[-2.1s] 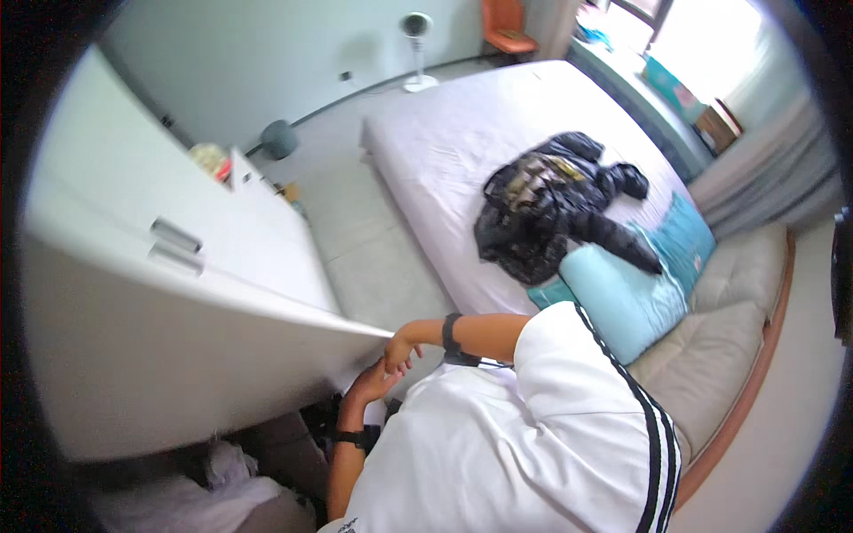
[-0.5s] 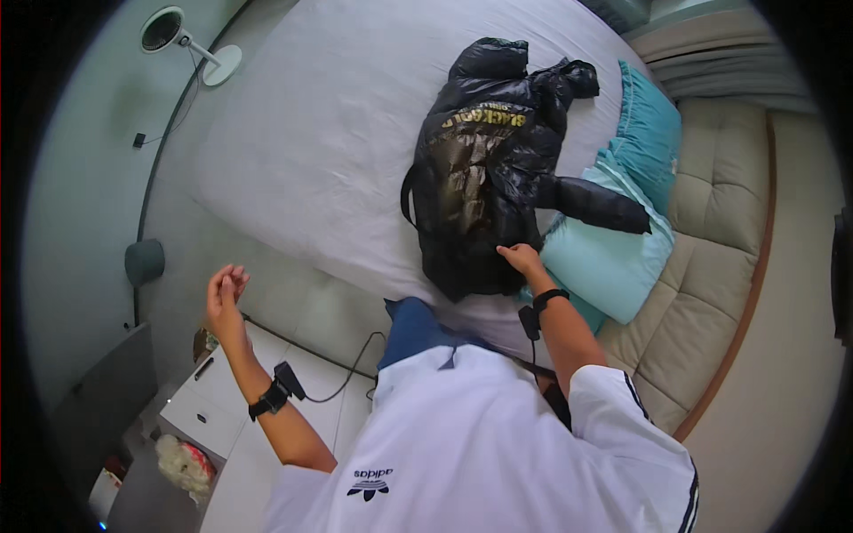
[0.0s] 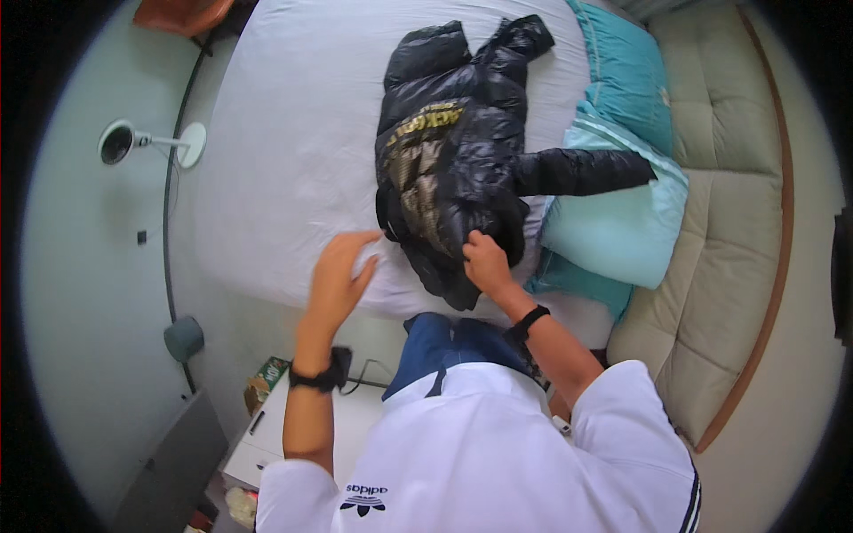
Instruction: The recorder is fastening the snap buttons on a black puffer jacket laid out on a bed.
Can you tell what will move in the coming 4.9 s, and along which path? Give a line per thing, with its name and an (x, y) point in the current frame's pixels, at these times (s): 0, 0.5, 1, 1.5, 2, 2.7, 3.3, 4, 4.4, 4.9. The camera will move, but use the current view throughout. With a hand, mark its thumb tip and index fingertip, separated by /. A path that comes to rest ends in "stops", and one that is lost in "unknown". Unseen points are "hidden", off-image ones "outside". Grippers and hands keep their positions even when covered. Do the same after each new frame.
black puffer jacket: (453, 160) (544, 166) hidden (82, 225) (93, 365) outside (96, 416) (403, 165) (398, 193) (385, 196)
left hand: (377, 260)/(377, 237) (467, 248)/(466, 223) unknown
right hand: (469, 261)/(471, 257) (503, 320)/(506, 318) (790, 304)/(831, 349) (483, 209)/(476, 202) (345, 251)/(351, 196) (324, 351)/(349, 325) (671, 202)/(699, 172) (512, 313)/(531, 314) (528, 312)/(532, 334) (442, 321)/(444, 320)

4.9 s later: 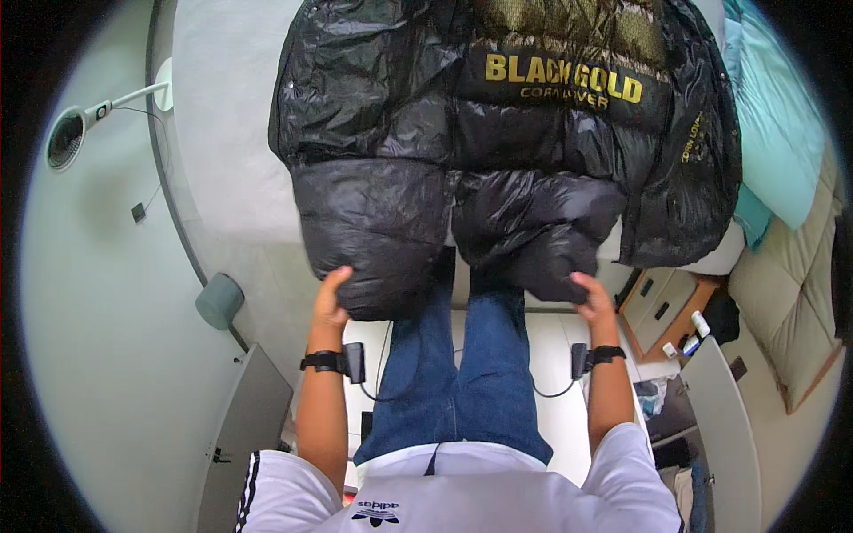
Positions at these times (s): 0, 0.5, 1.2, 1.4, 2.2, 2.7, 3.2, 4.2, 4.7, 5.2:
black puffer jacket: (507, 120) (501, 121) (503, 137) (508, 136) (509, 161) (515, 159) (510, 159) (515, 170) (512, 167) (499, 152)
left hand: (342, 264)/(354, 256) (377, 259)/(392, 251) (419, 284)/(423, 280) (420, 281)/(426, 277) (448, 283)/(464, 281) (456, 267)/(471, 268) (455, 264)/(464, 260) (446, 270)/(469, 269) (445, 267)/(469, 261) (408, 269)/(407, 271)
right hand: (580, 270)/(570, 262) (488, 289)/(502, 261) (461, 259)/(457, 251) (496, 257)/(489, 250) (487, 275)/(452, 306) (488, 274)/(492, 267) (510, 277)/(504, 245) (484, 282)/(501, 255) (471, 287)/(491, 231) (456, 246)/(475, 243)

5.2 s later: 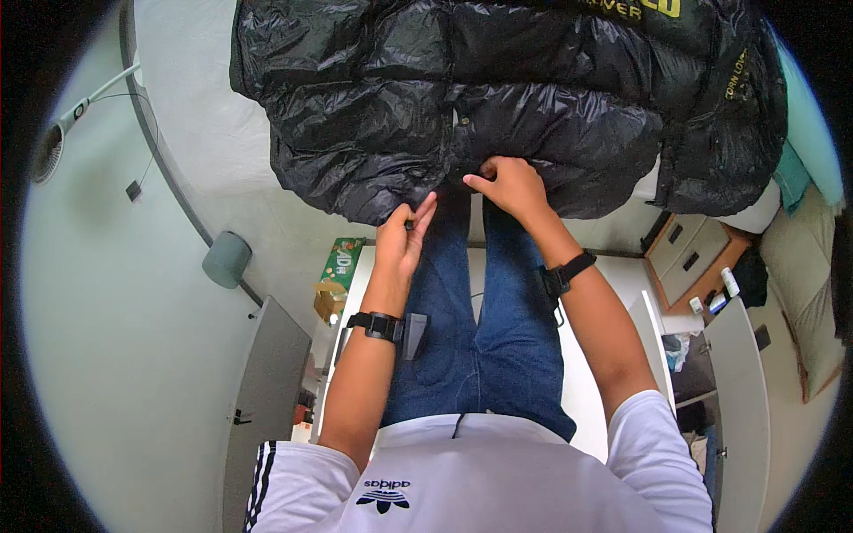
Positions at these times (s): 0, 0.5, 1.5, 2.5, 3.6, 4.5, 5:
black puffer jacket: (513, 73) (510, 76) (502, 63) (503, 64) (516, 37) (551, 54) (534, 28)
left hand: (412, 207)/(411, 209) (387, 191)/(403, 193) (306, 193)/(364, 126) (367, 140)/(354, 132) (407, 163)/(403, 164) (454, 170)/(447, 160) (458, 172)/(457, 164)
right hand: (467, 180)/(489, 176) (464, 158)/(480, 165) (389, 126)/(374, 102) (365, 114)/(367, 101) (481, 178)/(497, 180) (459, 171)/(476, 161) (465, 161)/(481, 152)

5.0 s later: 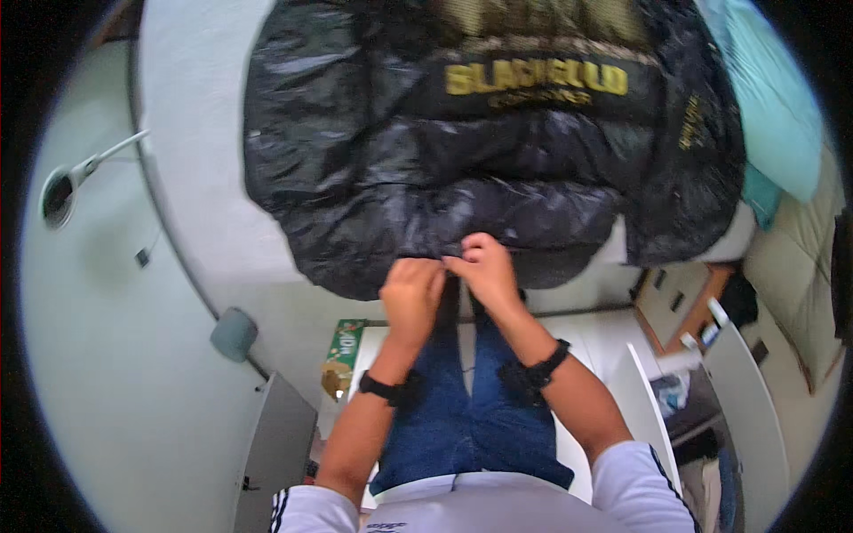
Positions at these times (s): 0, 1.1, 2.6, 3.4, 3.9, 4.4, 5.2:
black puffer jacket: (493, 127) (476, 146) (470, 153) (472, 157) (482, 149) (494, 160) (461, 192)
left hand: (437, 272)/(436, 265) (427, 252)/(422, 251) (417, 264)/(429, 260) (444, 281)/(426, 275) (437, 261)/(449, 257) (382, 285)/(393, 279) (352, 313)/(366, 321)
right hand: (444, 259)/(458, 249) (440, 257)/(459, 252) (434, 244)/(453, 231) (426, 229)/(447, 223) (458, 272)/(457, 276) (473, 242)/(470, 235) (420, 309)/(419, 292)

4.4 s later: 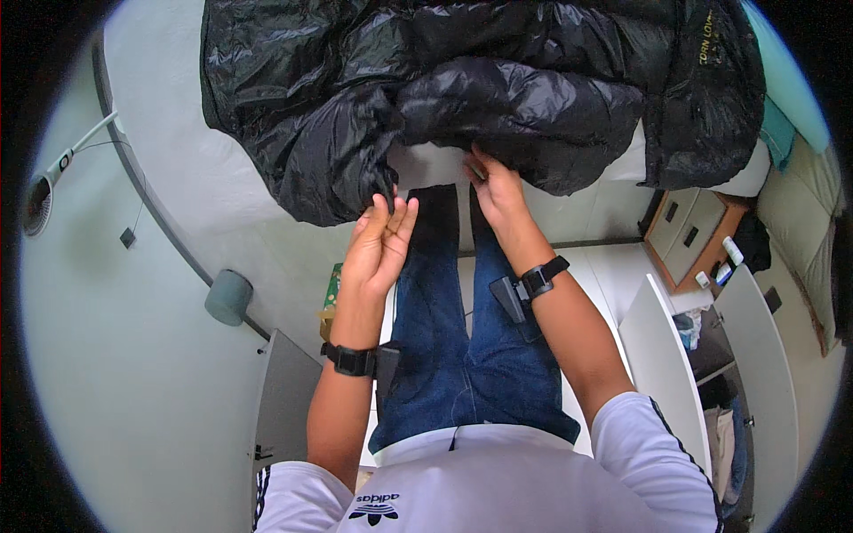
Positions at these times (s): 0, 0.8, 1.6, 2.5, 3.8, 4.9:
black puffer jacket: (493, 53) (458, 69) (463, 67) (474, 50) (421, 29) (470, 30)
left hand: (370, 199)/(382, 192) (330, 230)/(348, 237) (400, 230)/(397, 215) (407, 202)/(422, 195) (417, 204)/(436, 193) (414, 120)/(393, 118)
right hand: (475, 149)/(470, 144) (417, 219)/(414, 201) (426, 228)/(430, 229) (446, 214)/(440, 208) (440, 206)/(425, 195) (443, 144)/(450, 125)

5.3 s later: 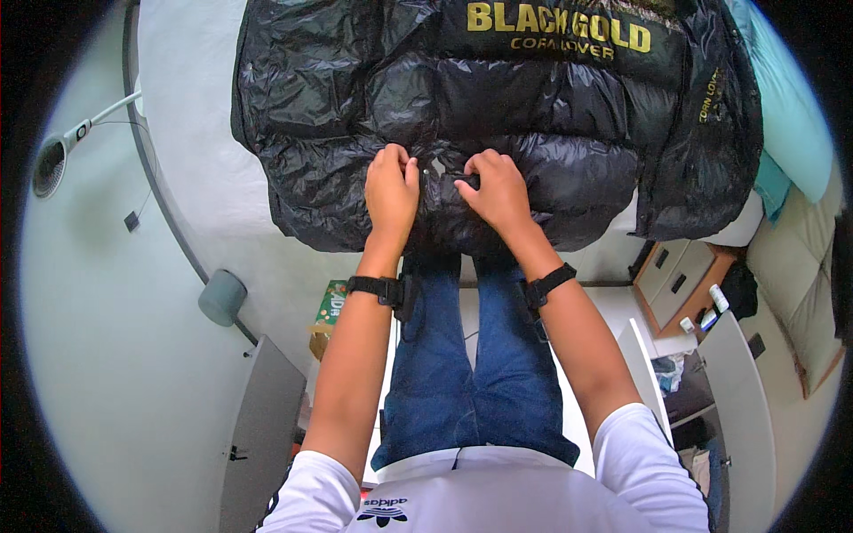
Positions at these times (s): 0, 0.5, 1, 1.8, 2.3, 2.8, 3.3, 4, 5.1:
black puffer jacket: (504, 87) (505, 97) (500, 97) (497, 105) (498, 104) (497, 103) (493, 96) (493, 102) (500, 99)
left hand: (419, 156)/(407, 162) (436, 173)/(426, 166) (439, 175)/(428, 170) (447, 169)/(433, 165) (435, 172)/(428, 163) (433, 172)/(430, 163) (442, 178)/(435, 167) (451, 176)/(436, 175) (446, 169)/(433, 163)
right hand: (464, 182)/(475, 172) (455, 183)/(467, 172) (448, 176)/(461, 168) (453, 175)/(470, 159) (454, 178)/(460, 163) (452, 177)/(458, 164) (451, 179)/(472, 164) (451, 175)/(469, 158) (494, 173)/(503, 168)

